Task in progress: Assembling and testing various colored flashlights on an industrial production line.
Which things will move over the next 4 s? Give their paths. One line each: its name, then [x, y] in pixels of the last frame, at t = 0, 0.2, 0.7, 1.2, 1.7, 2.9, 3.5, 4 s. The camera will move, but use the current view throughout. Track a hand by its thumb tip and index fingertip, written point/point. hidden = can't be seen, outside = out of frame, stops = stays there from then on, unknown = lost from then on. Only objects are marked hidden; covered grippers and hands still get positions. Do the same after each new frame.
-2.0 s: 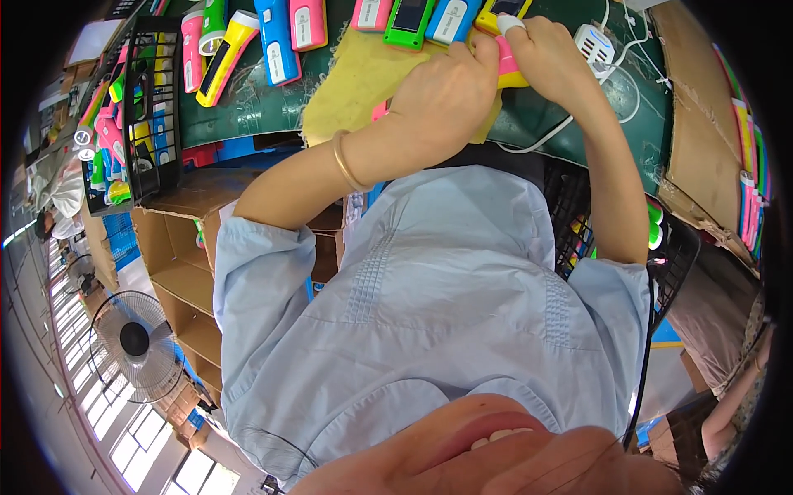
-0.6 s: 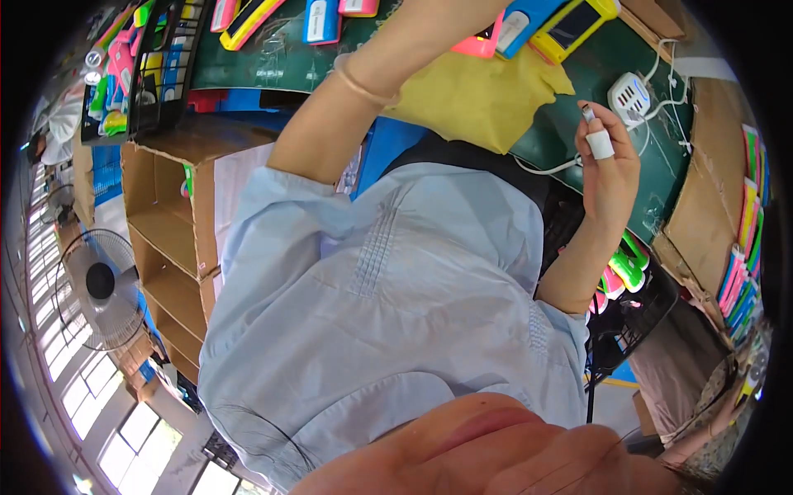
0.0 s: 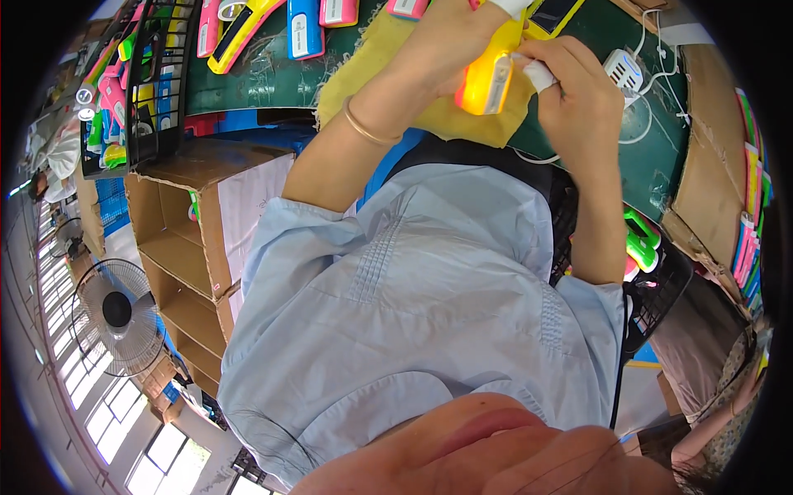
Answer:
pink and yellow flashlight: [493, 59] [488, 35] [484, 65] [510, 114] [520, 85] [718, 150] [713, 161] [713, 161]
blue and green flashlight: hidden hidden hidden hidden hidden hidden outside [511, 80]
white USB charging cable: [548, 160] [547, 154] [530, 158] [557, 167] [546, 167] [593, 156] [566, 163] [583, 149]
left hand: outside outside [455, 87]/[513, 55] [513, 150]/[509, 65] [530, 119]/[511, 47] outside unknown
right hand: [540, 73]/[531, 58] [494, 138]/[497, 108] [477, 148]/[504, 108] [573, 122]/[561, 117] [551, 107]/[547, 113] [702, 152]/[692, 132] [597, 54]/[529, 40] [507, 118]/[514, 93]

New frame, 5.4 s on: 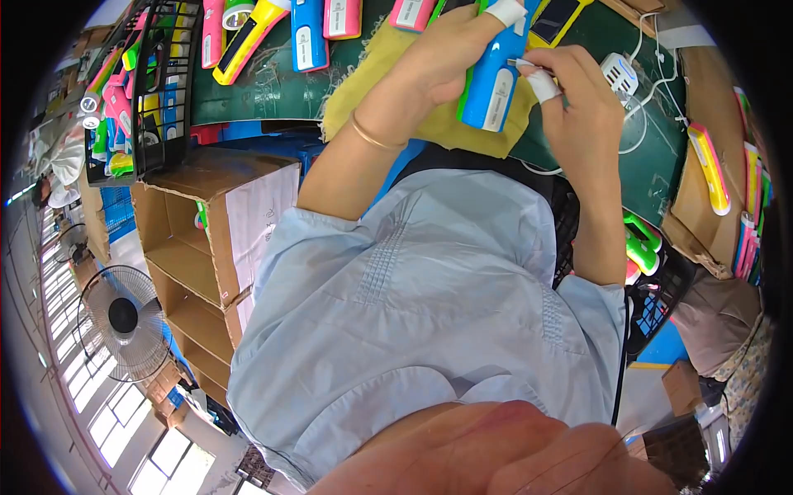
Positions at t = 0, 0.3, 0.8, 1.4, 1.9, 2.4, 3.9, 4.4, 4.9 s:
blue and green flashlight: [498, 62] [483, 52] [528, 104] [519, 109] [527, 97] [524, 81] [730, 145] hidden hidden
green and pink flashlight: hidden hidden hidden hidden hidden hidden hidden outside [494, 77]
white USB charging cable: [548, 172] [563, 149] [588, 151] [550, 173] [554, 171] [542, 170] [594, 181] [554, 90] [589, 152]
left hand: [511, 12]/[518, 22] outside/[513, 3] [519, 121]/[542, 97] [525, 150]/[509, 61] [547, 115]/[528, 29] [544, 115]/[512, 40] outside outside/[495, 1] [513, 52]/[516, 43]
right hand: [537, 70]/[533, 58] [525, 161]/[520, 131] [491, 151]/[514, 102] [564, 139]/[559, 144] [571, 118]/[569, 126] [541, 105]/[554, 116] [733, 158]/[729, 148] [586, 32]/[558, 12] [523, 120]/[529, 90]

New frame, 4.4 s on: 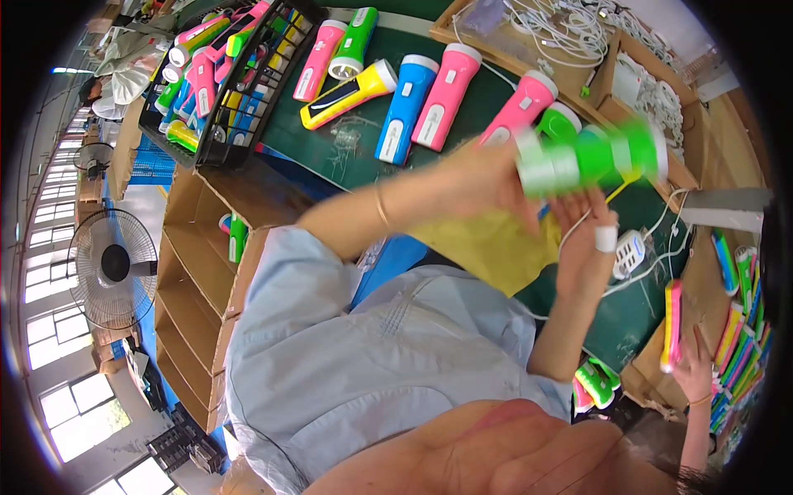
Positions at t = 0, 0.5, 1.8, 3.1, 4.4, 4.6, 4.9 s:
green and pink flashlight: [589, 161] [526, 235] [539, 217] [524, 293] [232, 85] [210, 74] [496, 159]
white USB charging cable: [572, 233] [583, 290] [544, 307] [597, 292] [573, 301] [567, 306] [545, 310]
left hand: [528, 131]/[555, 164] [548, 224]/[555, 208] [562, 166]/[575, 173] [516, 312]/[550, 258] [236, 16]/[228, 19] [185, 28]/[193, 25] [510, 92]/[526, 97]
right hand: [611, 224]/[601, 187] [534, 270]/[549, 245] [564, 241]/[570, 231] [555, 292]/[550, 288] [633, 297]/[624, 281] [610, 285]/[616, 259] [554, 229]/[552, 193]

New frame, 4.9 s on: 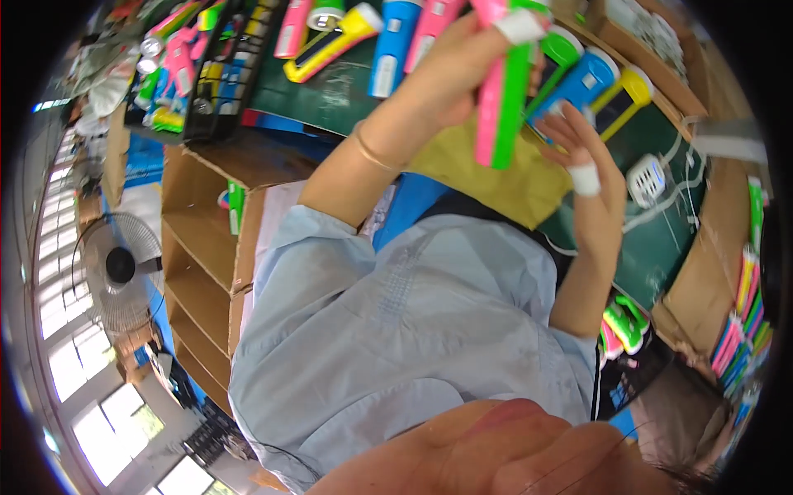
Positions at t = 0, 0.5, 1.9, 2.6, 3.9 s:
green and pink flashlight: [506, 77] [583, 145] [558, 206] [519, 207] [662, 178]
white USB charging cable: [567, 251] [575, 257] [626, 237] [593, 245] [577, 249]
left hand: [510, 7]/[527, 16] [587, 40]/[616, 85] [553, 245]/[545, 193] [516, 256]/[512, 227] [552, 65]/[566, 77]
right hand: [576, 148]/[568, 115] [588, 159]/[569, 133] [568, 186]/[605, 155] [536, 182]/[551, 166] [646, 221]/[639, 199]

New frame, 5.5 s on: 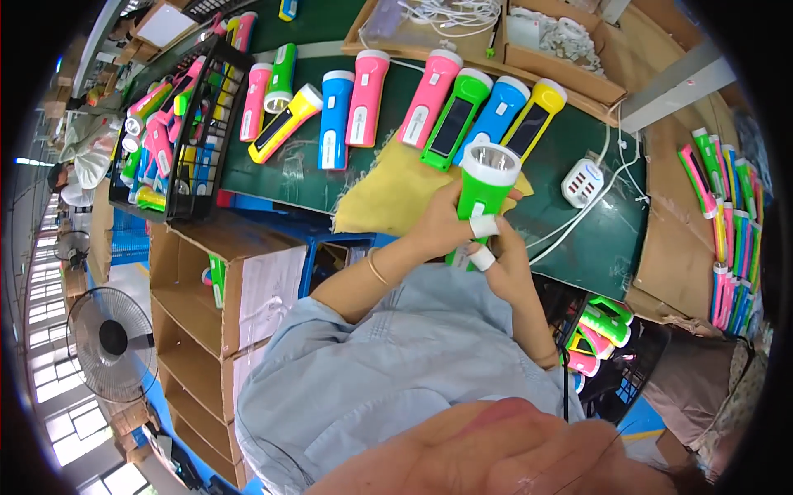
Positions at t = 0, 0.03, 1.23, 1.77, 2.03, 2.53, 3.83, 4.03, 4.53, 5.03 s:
green and yellow flashlight: [480, 202] [478, 199] [474, 142] [483, 192] [478, 185] [495, 266] [488, 197] [485, 199] [493, 199] [486, 188]
white USB charging cable: [551, 245] [554, 245] [523, 270] [517, 268] [542, 252] [557, 249] [571, 261] [571, 260] [562, 244] [555, 246]
left hand: [498, 228]/[502, 178] [498, 216]/[501, 174] [501, 90]/[486, 74] [489, 129]/[505, 134] [457, 93]/[497, 106] [493, 276]/[515, 230] [504, 220]/[484, 163] [503, 206]/[478, 155] [456, 120]/[510, 146] [443, 108]/[490, 133]
right hand: [475, 240]/[485, 208] [481, 239]/[487, 210] [549, 210]/[538, 202] [502, 234]/[502, 227] [481, 276]/[474, 263] [485, 236]/[498, 196] [502, 203]/[516, 212] [516, 224]/[517, 222] [491, 212]/[487, 192] [477, 205]/[473, 180]

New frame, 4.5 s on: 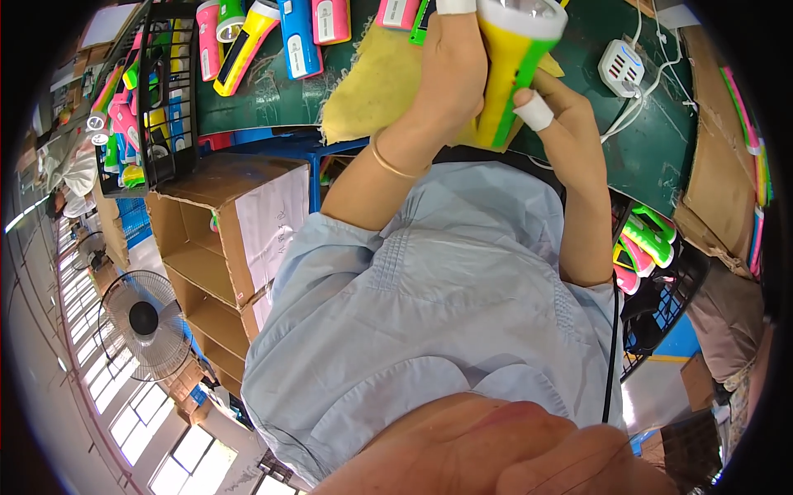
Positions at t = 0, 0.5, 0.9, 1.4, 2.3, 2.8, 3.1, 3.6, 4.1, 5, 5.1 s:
green and yellow flashlight: [511, 68] [498, 55] [490, 36] [562, 44] [732, 175] [732, 175] [732, 175] [732, 175] hidden hidden hidden
blue and yellow flashlight: hidden hidden hidden hidden outside [533, 81] [507, 62] [507, 52] [501, 14] [479, 41] [479, 42]
white USB charging cable: [607, 136] [599, 138] [599, 142] [555, 161] [572, 137] [598, 142] [553, 168] [552, 167] [566, 161] [551, 164] [596, 143]
left hand: outside/[524, 9] outside outside outside outside [524, 67]/[529, 38] [520, 23]/[525, 28] [519, 8]/[539, 16] outside outside outside
right hand: [512, 92]/[503, 70] [492, 83]/[482, 56] [492, 80]/[529, 52] [576, 82]/[554, 72] [572, 35]/[561, 3] [514, 105]/[521, 85] [564, 118]/[554, 101] [570, 119]/[565, 93] [585, 100]/[567, 82] [498, 151]/[504, 124] [499, 172]/[491, 149]

